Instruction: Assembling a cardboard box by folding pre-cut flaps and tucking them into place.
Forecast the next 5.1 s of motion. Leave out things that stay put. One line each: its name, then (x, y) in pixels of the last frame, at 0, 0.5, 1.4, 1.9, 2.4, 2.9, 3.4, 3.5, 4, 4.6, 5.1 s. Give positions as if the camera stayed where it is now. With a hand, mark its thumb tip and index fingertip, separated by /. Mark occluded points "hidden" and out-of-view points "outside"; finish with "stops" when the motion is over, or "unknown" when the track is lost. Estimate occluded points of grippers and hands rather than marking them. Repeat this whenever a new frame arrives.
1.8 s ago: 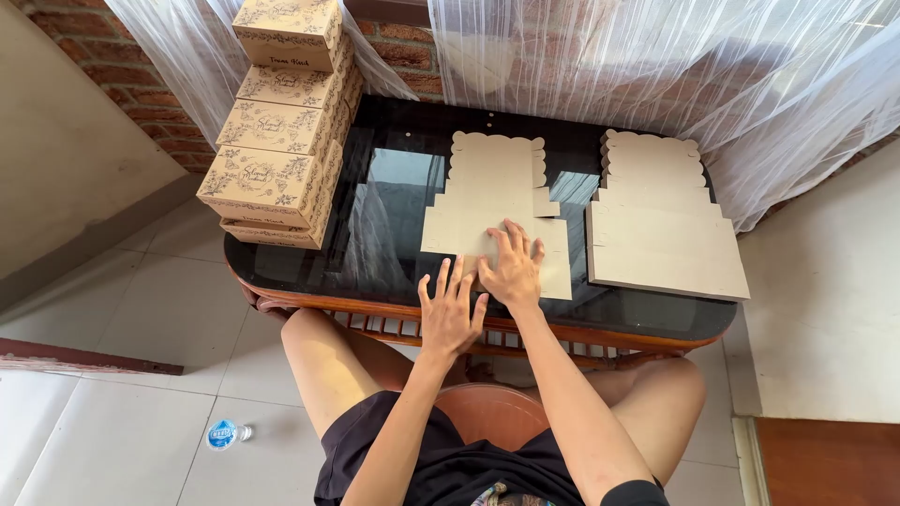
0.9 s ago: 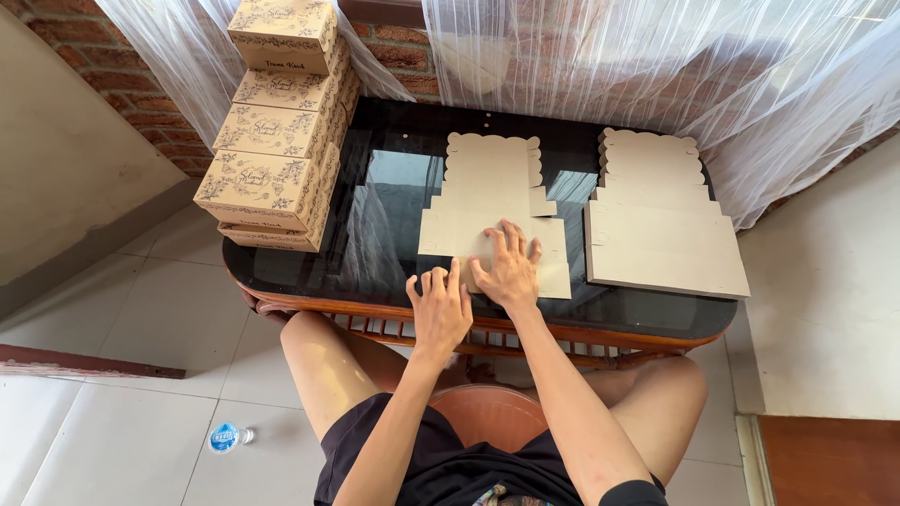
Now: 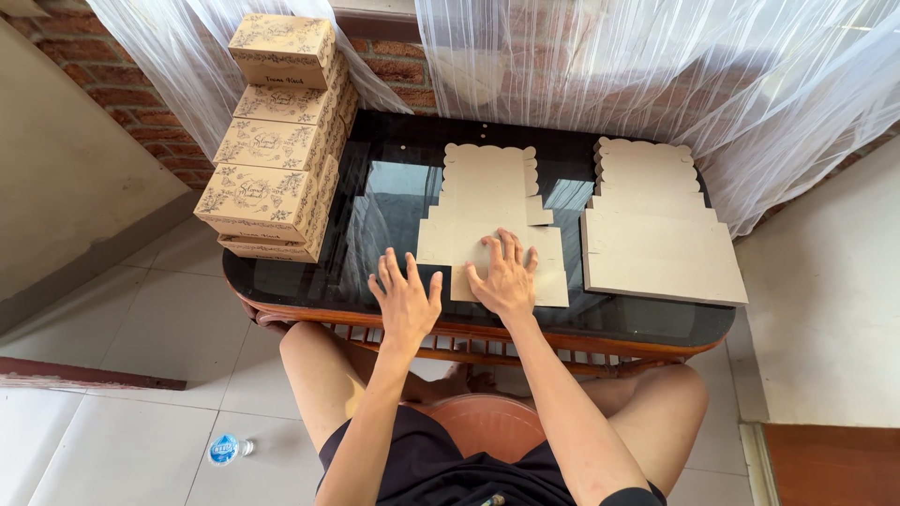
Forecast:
scalloped cardboard box blank: (491, 225) (494, 225) (495, 225) (497, 225) (497, 224) (495, 251) stops
left hand: (439, 276)/(409, 260) (485, 287)/(460, 246) (474, 249)/(456, 232) (469, 258)/(457, 243) (464, 283)/(455, 268) (445, 271)/(431, 254) (443, 272)/(457, 253) (444, 273)/(458, 254) (450, 266)/(456, 236) (444, 259)/(454, 235) (446, 266)/(454, 262)
right hand: (468, 265)/(482, 245) (478, 250)/(482, 244) (479, 259)/(483, 239) (482, 259)/(483, 239) (482, 260)/(484, 241) (483, 292)/(484, 270) (478, 292)/(477, 244) (478, 294)/(476, 235) (466, 281)/(471, 251) stops

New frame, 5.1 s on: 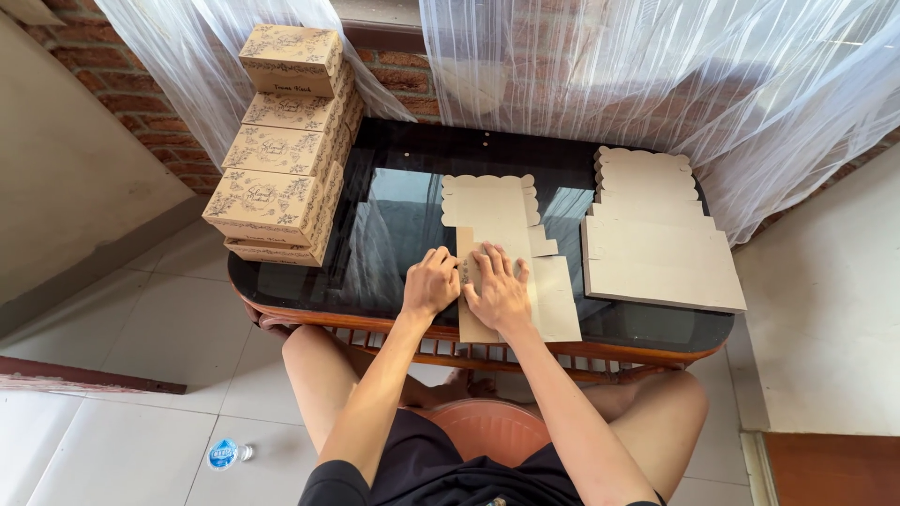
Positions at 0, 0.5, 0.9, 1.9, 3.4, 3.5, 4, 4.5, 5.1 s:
scalloped cardboard box blank: (498, 256) (504, 280) (505, 281) (506, 281) (513, 278) stops
left hand: (448, 269)/(456, 265) (442, 265)/(440, 248) (451, 265)/(458, 243) (455, 267)/(463, 253) (460, 255)/(456, 250) (450, 247)/(434, 221) (453, 240)/(456, 211) (456, 234)/(455, 214) (460, 250)/(458, 227)
right hand: (469, 286)/(473, 258) (486, 300)/(483, 283) (471, 289)/(474, 258) (467, 277)/(468, 252) (473, 277)/(475, 252) (473, 276)/(475, 251) (472, 274)/(474, 249) (471, 274)/(473, 249) (505, 266)/(501, 247)

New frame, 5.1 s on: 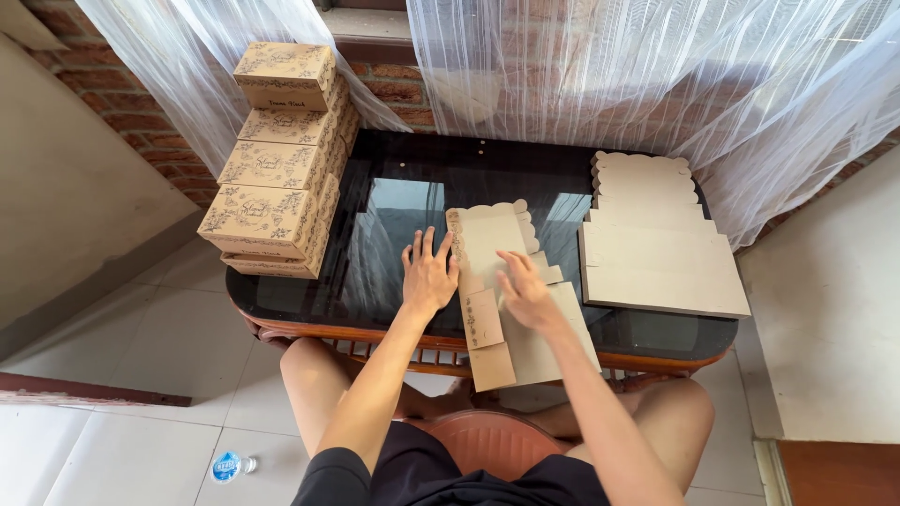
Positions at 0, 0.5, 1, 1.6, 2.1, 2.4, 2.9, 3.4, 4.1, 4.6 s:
scalloped cardboard box blank: (506, 288) (505, 288) (510, 289) (504, 290) (503, 289) (498, 291) (497, 290) (494, 287) (484, 234) (474, 236)
left hand: (452, 259)/(451, 236) (473, 267)/(463, 250) (566, 320)/(538, 288) (503, 316)/(482, 290) (503, 294)/(492, 271) (494, 252)/(482, 221) (477, 251)/(452, 223) (536, 379)/(507, 311) (505, 296)/(490, 252) (487, 323)/(475, 269)
right hand: (497, 274)/(493, 255) (519, 287)/(518, 263) (529, 289)/(520, 263) (537, 284)/(523, 264) (535, 283)/(522, 264) (534, 284)/(522, 264) (535, 283)/(522, 263) (536, 281)/(523, 261) (514, 299)/(520, 276) (508, 308)/(515, 278)

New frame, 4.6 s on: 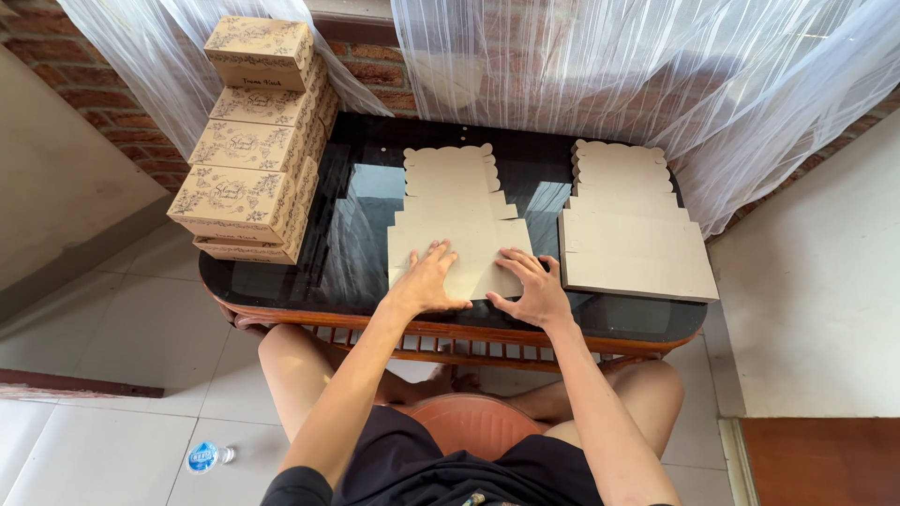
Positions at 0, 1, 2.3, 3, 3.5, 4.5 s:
left hand: (468, 308)/(456, 256) (461, 266)/(461, 236) (498, 282)/(487, 240) (518, 281)/(499, 264) (498, 262)/(493, 263) (507, 267)/(501, 263)
right hand: (489, 294)/(496, 264) (504, 269)/(534, 235) (525, 257)/(533, 237) (552, 253)/(538, 235) (548, 258)/(541, 259) (531, 255)/(535, 263)

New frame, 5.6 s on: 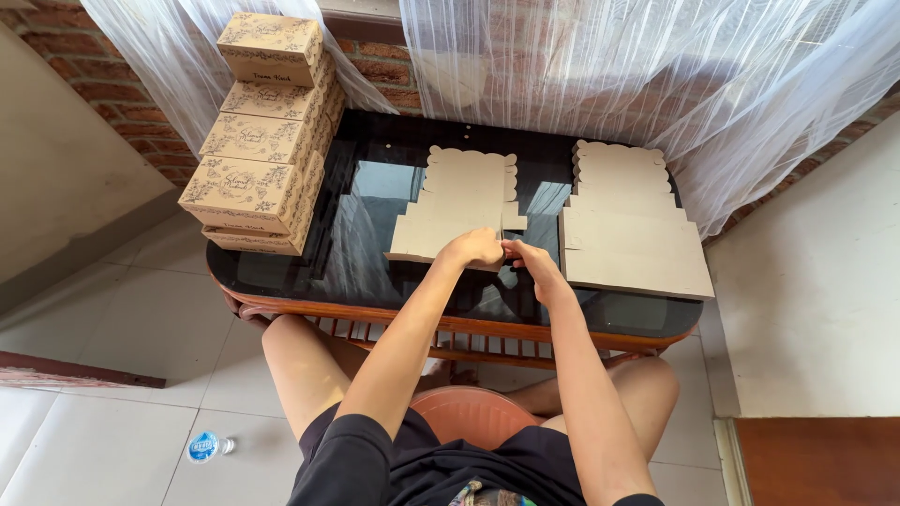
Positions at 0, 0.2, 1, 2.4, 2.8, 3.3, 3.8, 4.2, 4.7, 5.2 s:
scalloped cardboard box blank: (463, 215) (463, 215) (462, 217) (460, 218) (458, 218) (459, 217) (458, 217) (459, 217) (453, 218) (443, 220)
left hand: (501, 253)/(489, 257) (503, 256)/(491, 258) (506, 247)/(495, 255) (508, 250)/(499, 256) (505, 252)/(499, 256) (503, 249)/(500, 252) (500, 249)/(500, 252) (504, 248)/(502, 251) (418, 222)/(404, 250) (390, 253)/(386, 243)
right hand: (506, 242)/(500, 250) (504, 248)/(500, 254) (509, 251)/(502, 254) (507, 250)/(505, 260) (516, 245)/(508, 252) (517, 245)/(510, 247) (509, 245)/(506, 245) (504, 242)/(503, 251) (499, 246)/(503, 257) (485, 252)/(501, 252)

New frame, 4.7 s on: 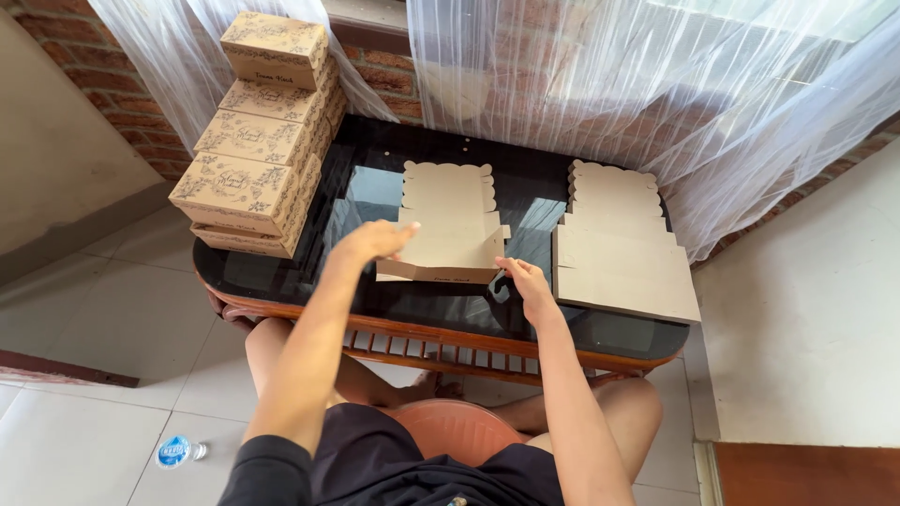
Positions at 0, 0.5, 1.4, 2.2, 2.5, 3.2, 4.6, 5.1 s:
scalloped cardboard box blank: (450, 229) (440, 230) (429, 223) stops
left hand: (415, 230)/(399, 258) (384, 260)/(381, 249) (380, 258)/(376, 242) (372, 261)/(373, 239) (368, 269)/(376, 241) (406, 258)/(398, 252) (409, 253)/(413, 261) (408, 255)/(413, 270)
right hand: (495, 259)/(497, 270) (481, 265)/(496, 266) (408, 262)/(420, 276) (417, 259)/(428, 265) (417, 259)/(427, 269) (409, 253)/(414, 262) stops

